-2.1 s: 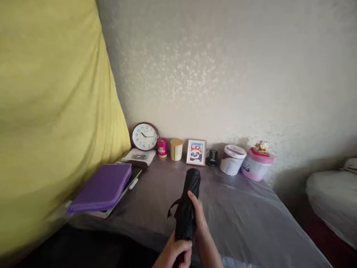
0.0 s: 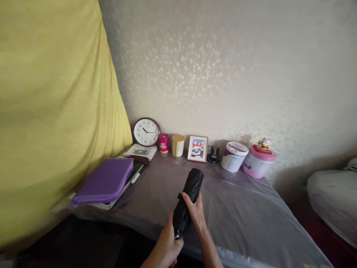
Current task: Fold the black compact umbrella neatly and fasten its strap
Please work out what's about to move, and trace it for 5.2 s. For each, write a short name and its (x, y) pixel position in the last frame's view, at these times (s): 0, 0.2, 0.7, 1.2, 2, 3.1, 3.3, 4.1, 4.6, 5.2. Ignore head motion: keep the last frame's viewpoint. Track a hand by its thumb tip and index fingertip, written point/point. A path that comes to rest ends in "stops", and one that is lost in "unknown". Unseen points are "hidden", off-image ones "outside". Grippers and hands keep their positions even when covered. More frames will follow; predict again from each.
left hand: (182, 236)/(178, 210) (173, 234)/(173, 206) (170, 232)/(172, 202) (170, 232)/(175, 205) (168, 232)/(176, 206) (170, 233)/(173, 207) (169, 234)/(173, 208) (169, 230)/(173, 207) (170, 230)/(173, 207) (170, 227)/(173, 205)
right hand: (185, 194)/(191, 189) (185, 195)/(194, 189) (185, 197)/(183, 194) (190, 201)/(188, 200) (191, 201)/(189, 202) (194, 197)/(192, 197) (185, 199)/(184, 196) (200, 203)/(199, 207) (213, 210)/(212, 211) (215, 212)/(212, 212)

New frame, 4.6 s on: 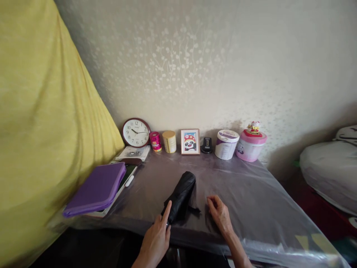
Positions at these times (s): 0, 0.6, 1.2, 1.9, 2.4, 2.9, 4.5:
black compact umbrella: (179, 198) (179, 197) (180, 197) (171, 198) (171, 195) (169, 185) (181, 191)
left hand: (167, 225)/(168, 203) (166, 223)/(168, 201) (167, 223)/(170, 203) (164, 211)/(160, 200) (157, 224)/(162, 199) (167, 217)/(164, 218) unknown
right hand: (208, 200)/(207, 201) (209, 201)/(207, 201) (210, 202)/(208, 202) (210, 201)/(208, 202) (210, 201)/(208, 203) (212, 201)/(209, 203) (201, 201)/(202, 204)

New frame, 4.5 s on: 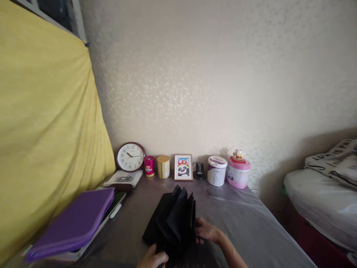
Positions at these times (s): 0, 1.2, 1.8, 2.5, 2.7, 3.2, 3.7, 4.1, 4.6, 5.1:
black compact umbrella: (172, 221) (179, 232) (181, 234) (182, 236) (182, 236) (181, 234) (183, 235) (181, 236) (182, 233) (182, 232)
right hand: (193, 232)/(194, 237) (182, 211)/(175, 203) (175, 204)/(173, 205) (173, 210)/(172, 212) (174, 210)/(173, 211) (177, 228)/(173, 224) (185, 199)/(183, 203) (177, 214)/(176, 217) (219, 225)/(213, 219) (215, 235)/(207, 232)

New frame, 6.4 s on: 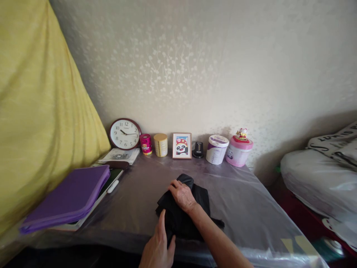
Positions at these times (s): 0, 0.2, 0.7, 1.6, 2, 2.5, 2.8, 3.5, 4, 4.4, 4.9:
left hand: (170, 234)/(165, 211) (171, 237)/(172, 209) (169, 237)/(171, 219) (170, 236)/(168, 214) (171, 236)/(167, 214) (170, 236)/(166, 217) (171, 235)/(165, 216) (172, 234)/(165, 215) (172, 234)/(165, 215) (170, 234)/(165, 216) (171, 232)/(165, 207)
right hand: (171, 190)/(169, 190) (171, 190)/(169, 190) (171, 190)/(169, 189) (172, 205)/(169, 203) (180, 180)/(178, 180) (178, 206)/(173, 204) (214, 202)/(211, 199) (205, 196)/(203, 200) (192, 182)/(191, 179) (177, 182)/(180, 177) (175, 184)/(178, 179)

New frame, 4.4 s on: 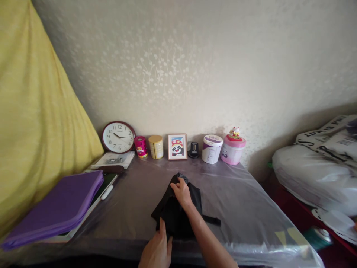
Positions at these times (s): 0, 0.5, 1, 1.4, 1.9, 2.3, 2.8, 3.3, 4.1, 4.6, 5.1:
left hand: (168, 237)/(162, 219) (168, 234)/(161, 210) (167, 235)/(164, 212) (167, 234)/(162, 212) (166, 234)/(160, 213) (167, 232)/(160, 212) (167, 232)/(159, 212) (167, 232)/(159, 213) (167, 234)/(159, 214) (165, 234)/(156, 217) (166, 235)/(164, 210)
right hand: (173, 183)/(176, 178) (171, 185)/(174, 180) (168, 196)/(164, 195) (170, 198)/(166, 195) (168, 198)/(164, 195) (192, 180)/(190, 176) (202, 191)/(200, 191) (194, 190)/(193, 195) (174, 179)/(176, 176) (169, 181)/(171, 177) (167, 189)/(164, 184)

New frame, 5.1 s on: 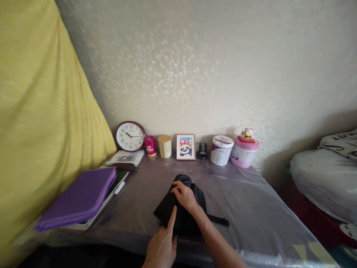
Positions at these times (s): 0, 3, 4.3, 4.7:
left hand: (173, 235)/(172, 210) (170, 230)/(170, 224) unknown
right hand: (175, 189)/(172, 183) (184, 217)/(182, 215) (178, 183)/(173, 183) (167, 187)/(166, 187)

